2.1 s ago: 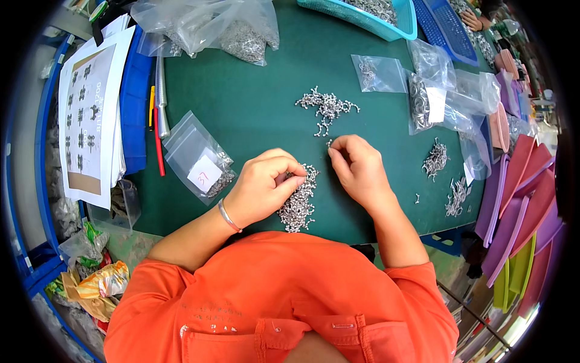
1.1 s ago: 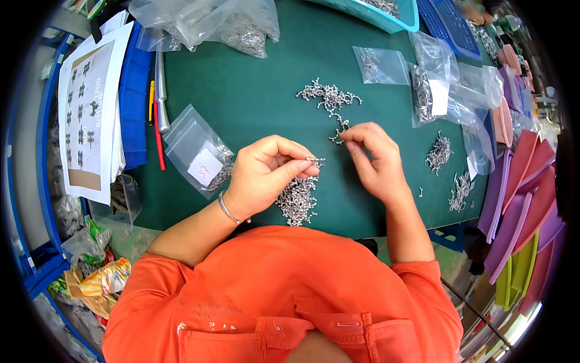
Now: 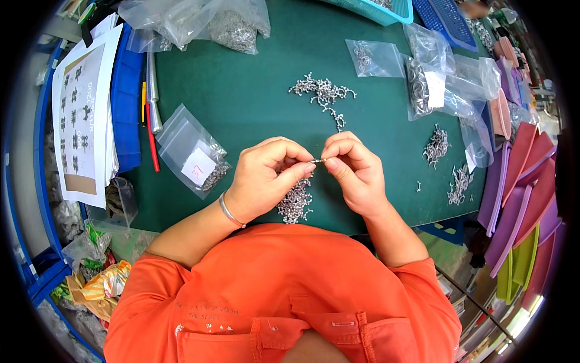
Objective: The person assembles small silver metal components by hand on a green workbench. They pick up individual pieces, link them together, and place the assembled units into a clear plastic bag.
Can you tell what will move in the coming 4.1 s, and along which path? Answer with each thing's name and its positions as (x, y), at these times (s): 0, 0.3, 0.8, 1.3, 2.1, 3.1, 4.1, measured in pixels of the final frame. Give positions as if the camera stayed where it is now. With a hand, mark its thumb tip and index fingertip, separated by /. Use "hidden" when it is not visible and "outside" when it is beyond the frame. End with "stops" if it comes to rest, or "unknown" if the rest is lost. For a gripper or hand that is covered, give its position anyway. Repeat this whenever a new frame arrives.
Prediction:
small curved silver metal piece: hidden (332, 137) (305, 167) hidden hidden hidden hidden
small curved silver metal piece: hidden hidden hidden (336, 124) (312, 164) hidden hidden
left hand: (306, 168)/(306, 161) (300, 168)/(303, 162) (302, 178)/(300, 167) (296, 169)/(295, 143) (306, 167)/(306, 156) (291, 175)/(294, 165) (294, 176)/(295, 168)
right hand: (328, 161)/(323, 158) (340, 140)/(338, 133) (316, 167)/(318, 162) (339, 129)/(340, 119) (323, 167)/(323, 156) (338, 146)/(343, 144) (332, 151)/(335, 148)

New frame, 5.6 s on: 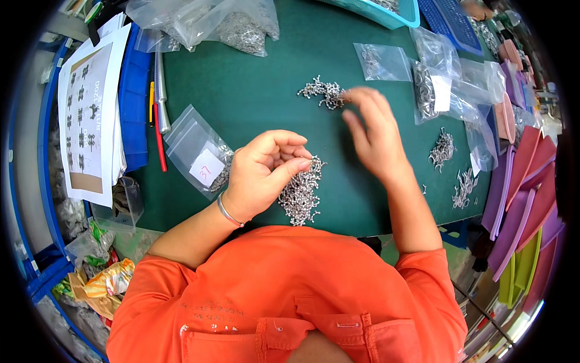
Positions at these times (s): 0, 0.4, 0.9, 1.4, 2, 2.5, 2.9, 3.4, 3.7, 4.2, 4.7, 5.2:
small curved silver metal piece: hidden hidden (339, 137) (327, 157) (326, 153) (324, 163) (331, 168) hidden hidden hidden hidden hidden
small curved silver metal piece: hidden hidden hidden hidden hidden hidden (345, 144) (341, 146) (324, 165) (321, 164) hidden hidden
small curved silver metal piece: hidden hidden hidden hidden hidden hidden hidden hidden hidden hidden (333, 135) (323, 164)
left hand: (302, 162)/(301, 143) (299, 179)/(301, 176) (310, 175)/(312, 168) (320, 151)/(318, 144) (321, 157)/(319, 150) (314, 156)/(313, 146) (316, 168)/(316, 153) (298, 170)/(300, 165) (319, 169)/(323, 161) (313, 170)/(314, 159) (300, 177)/(303, 162) (315, 159)/(317, 152)
right hand: (350, 113)/(347, 99) (361, 139)/(348, 127) (349, 137)/(350, 132) (332, 160)/(335, 155) (334, 159)/(336, 153) (330, 166)/(336, 156) (334, 168)/(343, 156) (350, 151)/(353, 148) (332, 169)/(336, 166) (336, 162)/(336, 153) (343, 142)/(343, 140) (353, 139)/(350, 126)

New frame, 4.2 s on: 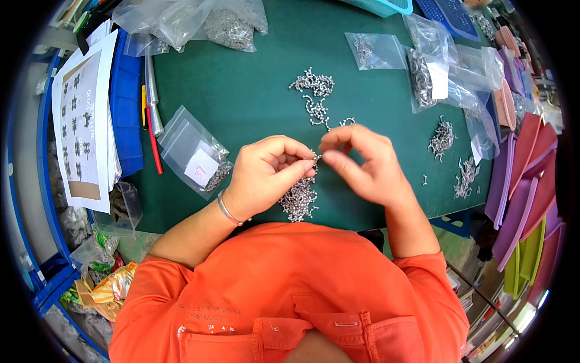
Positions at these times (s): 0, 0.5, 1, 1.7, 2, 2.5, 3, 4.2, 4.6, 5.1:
small curved silver metal piece: hidden (328, 128) (318, 158) hidden hidden hidden hidden hidden hidden hidden
small curved silver metal piece: hidden hidden hidden (336, 138) (330, 144) (323, 159) hidden hidden hidden hidden
small curved silver metal piece: hidden hidden hidden hidden hidden hidden hidden (329, 129) (313, 157) hidden
left hand: (308, 165)/(309, 153) (295, 172)/(298, 157) (310, 153)/(312, 146) (295, 163)/(297, 154) (314, 159)/(315, 147) (313, 161)/(311, 135) (295, 171)/(298, 163) (298, 160)/(299, 152) (303, 156)/(304, 149) (298, 167)/(296, 161)
right hand: (332, 155)/(331, 146) (338, 134)/(338, 132) (349, 131)/(345, 117) (348, 139)/(347, 133) (336, 148)/(342, 140) (346, 140)/(346, 134) (340, 144)/(346, 141) (339, 136)/(340, 131) (342, 125)/(345, 120) (343, 135)/(344, 132)

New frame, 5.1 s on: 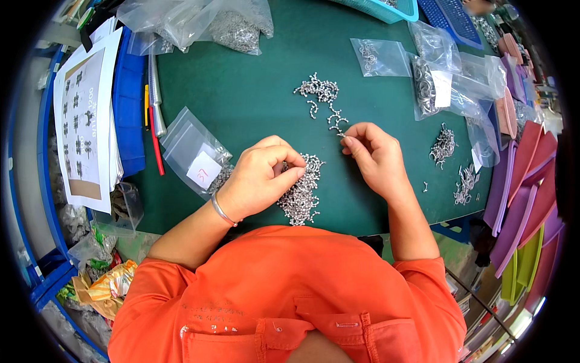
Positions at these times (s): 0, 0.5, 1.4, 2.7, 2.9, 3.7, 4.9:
small curved silver metal piece: (342, 135) (308, 158) hidden hidden hidden hidden hidden
left hand: (300, 172)/(299, 166) (304, 162)/(306, 145) (308, 160)/(307, 151) (304, 160)/(304, 153) (303, 163)/(304, 156) (303, 163)/(303, 156) (296, 161)/(297, 136)
right hand: (346, 140)/(347, 138) (343, 137)/(341, 127) (327, 160)/(327, 150) (341, 120)/(338, 114) (341, 127)/(340, 123) (346, 115)/(344, 108) (328, 115)/(327, 112)

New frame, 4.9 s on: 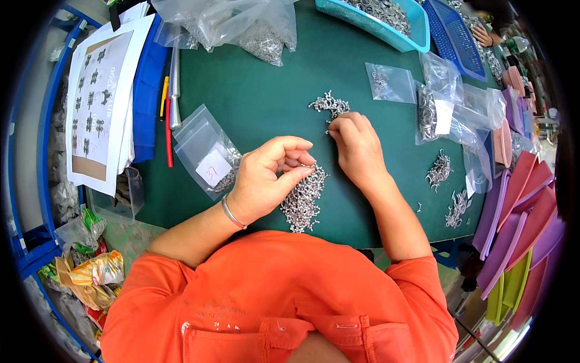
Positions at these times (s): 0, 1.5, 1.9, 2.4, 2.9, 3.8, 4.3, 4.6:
small curved silver metal piece: hidden (329, 150) (315, 158) hidden hidden hidden hidden hidden
left hand: (304, 170)/(307, 147) (303, 181)/(306, 175) (311, 163)/(313, 156) (291, 153)/(292, 146) (317, 175)/(321, 163) (303, 182)/(306, 177) (316, 176)/(317, 172) (321, 170)/(324, 154)
right hand: (336, 131)/(335, 128) (336, 156)/(335, 149) (336, 155)/(335, 149) (333, 160)/(328, 149) (330, 173)/(341, 172) (360, 153)/(355, 144) (351, 149)/(355, 146) (347, 162)/(350, 158)

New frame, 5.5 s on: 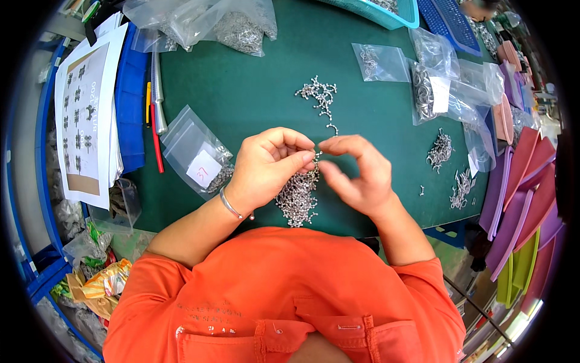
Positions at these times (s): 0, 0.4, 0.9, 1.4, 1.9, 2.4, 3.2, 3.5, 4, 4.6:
small curved silver metal piece: hidden (336, 140) (322, 155) hidden hidden hidden hidden hidden hidden hidden
small curved silver metal piece: hidden hidden hidden hidden hidden hidden hidden hidden (338, 136) (314, 159)
left hand: (309, 156)/(308, 140) (306, 156)/(304, 135) (308, 167)/(308, 157) (289, 145)/(290, 138) (300, 155)/(302, 137) (285, 146)/(287, 138) (295, 148)/(297, 140) (294, 156)/(293, 135) (296, 173)/(298, 169) (309, 165)/(309, 156)
right hand: (326, 157)/(331, 148) (340, 143)/(344, 141) (329, 159)/(335, 149) (342, 135)/(337, 128) (323, 157)/(323, 153) (331, 144)/(326, 138) (324, 143)/(322, 136) (334, 131)/(327, 121) (343, 142)/(342, 135) (344, 151)/(345, 139)

